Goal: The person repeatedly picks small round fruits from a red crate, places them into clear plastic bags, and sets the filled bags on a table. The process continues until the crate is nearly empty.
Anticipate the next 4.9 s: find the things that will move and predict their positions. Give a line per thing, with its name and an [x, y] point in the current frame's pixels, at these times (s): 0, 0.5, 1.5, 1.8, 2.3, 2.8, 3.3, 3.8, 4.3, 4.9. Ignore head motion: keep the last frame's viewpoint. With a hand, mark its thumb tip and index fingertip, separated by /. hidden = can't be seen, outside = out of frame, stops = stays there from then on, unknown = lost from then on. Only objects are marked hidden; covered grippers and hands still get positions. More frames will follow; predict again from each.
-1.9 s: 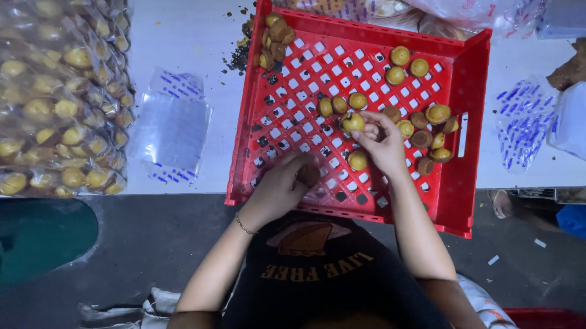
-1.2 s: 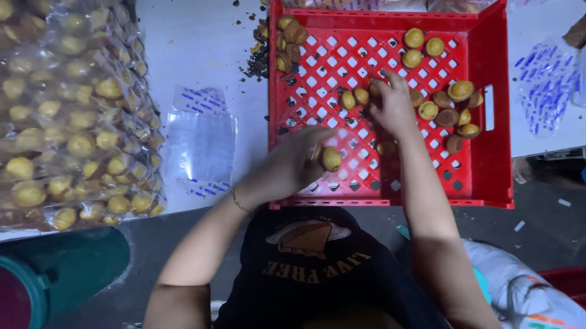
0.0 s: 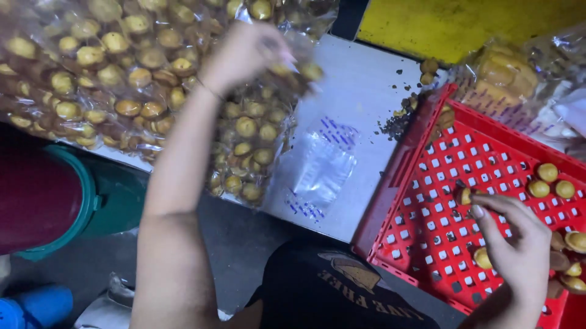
clear plastic bag: [320, 169] [320, 169] [429, 250] [430, 260] [435, 275] [466, 273] [458, 245] [466, 261] [457, 261] [431, 251]
round yellow fruit: [565, 189] [565, 189] [565, 189] [565, 189] [551, 199] [537, 209] hidden hidden hidden hidden
round yellow fruit: [539, 188] [539, 188] [539, 188] [539, 188] [561, 181] [531, 215] hidden hidden hidden hidden
right hand: [472, 210]/[471, 199] [460, 221]/[457, 210] [487, 245]/[485, 249] [530, 241]/[557, 238] [557, 189]/[582, 181] [531, 222]/[562, 207] [464, 249]/[466, 227] [514, 276]/[519, 269] [455, 270]/[454, 261] [436, 260]/[432, 257]

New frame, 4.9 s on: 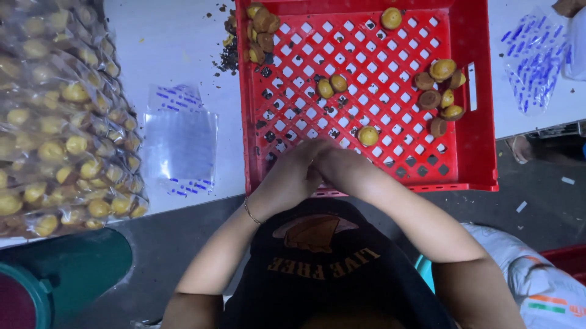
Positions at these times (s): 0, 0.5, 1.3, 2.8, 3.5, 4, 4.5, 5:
clear plastic bag: [313, 163] [281, 144] [81, 121] hidden hidden hidden hidden hidden
clear plastic bag: [181, 146] [181, 146] [181, 146] [181, 146] [172, 128] [302, 152] [309, 168] [322, 168]
round yellow fruit: [391, 18] [391, 18] [391, 18] [391, 18] [391, 18] [391, 18] [391, 18] [439, 21]
round yellow fruit: [368, 136] [346, 126] [95, 113] hidden hidden hidden hidden hidden
round yellow fruit: [442, 69] [442, 69] [442, 69] [442, 69] [442, 69] [442, 69] [424, 14] [440, 32]
left hand: [316, 174]/[335, 140] [268, 161]/[293, 120] [65, 118]/[70, 117] unknown
right hand: [325, 167]/[324, 165] [342, 147]/[356, 126] [197, 141]/[191, 134] [259, 155]/[256, 145] [188, 146]/[174, 134] [352, 138]/[339, 137] [413, 29]/[426, 4] [426, 40]/[446, 7]

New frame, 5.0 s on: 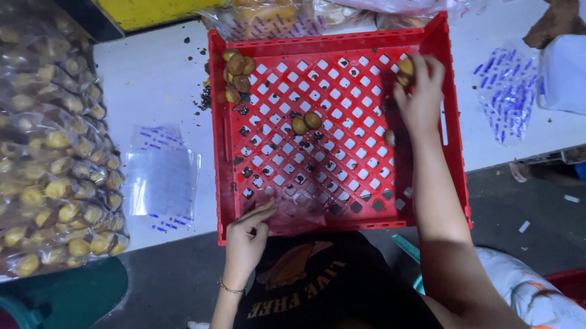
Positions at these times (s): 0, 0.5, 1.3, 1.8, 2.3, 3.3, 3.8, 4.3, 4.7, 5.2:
clear plastic bag: [298, 210] [325, 193] [328, 198] [329, 192] [329, 190] [42, 167] hidden hidden hidden hidden
clear plastic bag: [162, 183] [162, 183] [162, 183] [162, 183] [162, 183] [162, 183] [162, 183] [193, 178] [254, 197] [307, 226]
round yellow fruit: [406, 67] [406, 104] hidden hidden hidden hidden hidden hidden hidden hidden
left hand: [262, 224]/[278, 208] [303, 196]/[315, 174] [320, 207]/[325, 189] [330, 210]/[337, 176] [319, 215]/[331, 174] outside [85, 197]/[91, 193] [176, 204]/[175, 200] [226, 225]/[226, 227] [290, 240]/[295, 238]
right hand: [394, 86]/[408, 57] [409, 120]/[407, 98] [337, 205]/[328, 191] [341, 198]/[340, 186] [394, 174]/[403, 157] [247, 201]/[254, 206] [280, 194]/[273, 167] [178, 208]/[179, 198] [268, 186]/[264, 187] [331, 197]/[326, 199]

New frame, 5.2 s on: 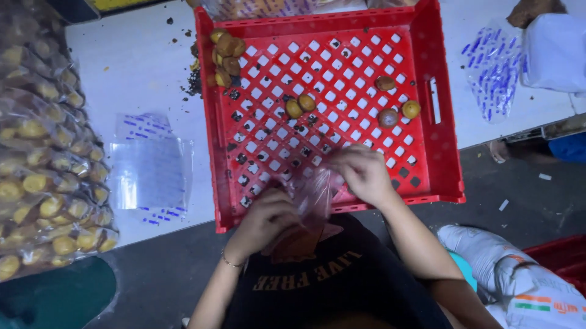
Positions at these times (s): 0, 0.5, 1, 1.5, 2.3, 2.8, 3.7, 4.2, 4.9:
clear plastic bag: [307, 203] [300, 192] [297, 202] [304, 201] [332, 170] [309, 148] [263, 177] [159, 175] [134, 197]
round yellow fruit: [294, 109] [294, 109] [324, 101] [318, 86] [385, 72] hidden hidden hidden hidden
round yellow fruit: [307, 103] [307, 103] [336, 87] [349, 70] [391, 59] hidden hidden hidden hidden
round brown fruit: [388, 118] [388, 118] [388, 118] [388, 118] [388, 118] [388, 118] [279, 172] [183, 171] hidden
round yellow fruit: [411, 109] [393, 89] hidden hidden hidden hidden hidden hidden hidden
left hand: [293, 215]/[297, 214] [271, 203]/[285, 198] [265, 217]/[276, 209] [275, 211]/[291, 203] [307, 169]/[321, 153] [333, 174]/[333, 133] [231, 209]/[240, 158] [94, 213]/[104, 163] [84, 220]/[91, 211]
right hand: [333, 169]/[327, 173] [389, 100]/[394, 88] [342, 98]/[336, 84] [339, 82]/[349, 60] [381, 87]/[392, 54] [312, 164]/[301, 147] [251, 158]/[254, 159] [213, 94]/[215, 81] [90, 204]/[85, 204]

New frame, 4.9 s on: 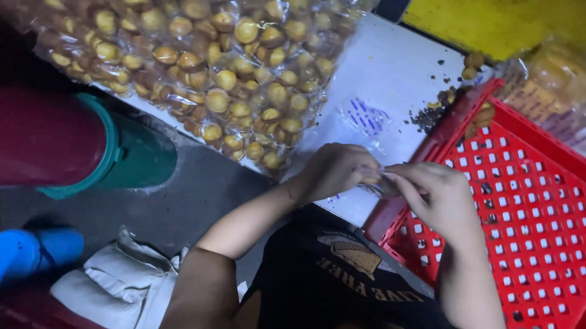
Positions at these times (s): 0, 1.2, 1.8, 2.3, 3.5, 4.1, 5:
clear plastic bag: hidden [355, 166] [472, 224] [534, 311] [511, 284] [512, 290] [512, 294]
round yellow fruit: hidden hidden hidden outside outside outside [549, 246]
round brown fruit: hidden hidden hidden hidden [528, 252] [528, 252] [511, 251]
left hand: [379, 181]/[374, 174] [337, 179]/[339, 179] [421, 213]/[434, 211] [541, 282]/[522, 276] [458, 249]/[473, 251] [456, 252]/[470, 252] [493, 269]/[506, 259]
right hand: [398, 176]/[391, 173] [471, 150]/[496, 121] [556, 209]/outside [507, 281]/[497, 281] [531, 259]/[534, 242] [567, 283]/outside [514, 261]/[549, 241]

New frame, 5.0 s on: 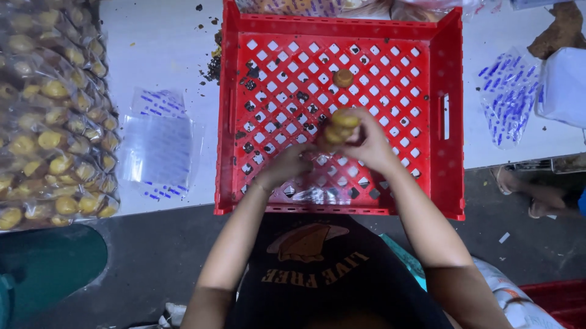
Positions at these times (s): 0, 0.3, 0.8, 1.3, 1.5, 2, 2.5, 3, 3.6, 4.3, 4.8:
clear plastic bag: [322, 183] [310, 139] [298, 162] [283, 169] [247, 207] outside outside outside outside outside outside
round brown fruit: [343, 79] [343, 79] [350, 72] [280, 162] [222, 236] outside outside outside hidden hidden hidden
left hand: [316, 168]/[325, 152] [332, 161]/[346, 154] [287, 182]/[296, 145] [279, 190]/[288, 154] [247, 234]/[230, 204] outside outside outside outside outside outside
right hand: [333, 148]/[341, 115] [299, 162]/[293, 140] [335, 79]/[344, 66] [295, 181]/[287, 177] [275, 203]/[264, 201] [124, 314]/[103, 320] outside outside outside [78, 316]/[103, 316] [146, 228]/[149, 219]

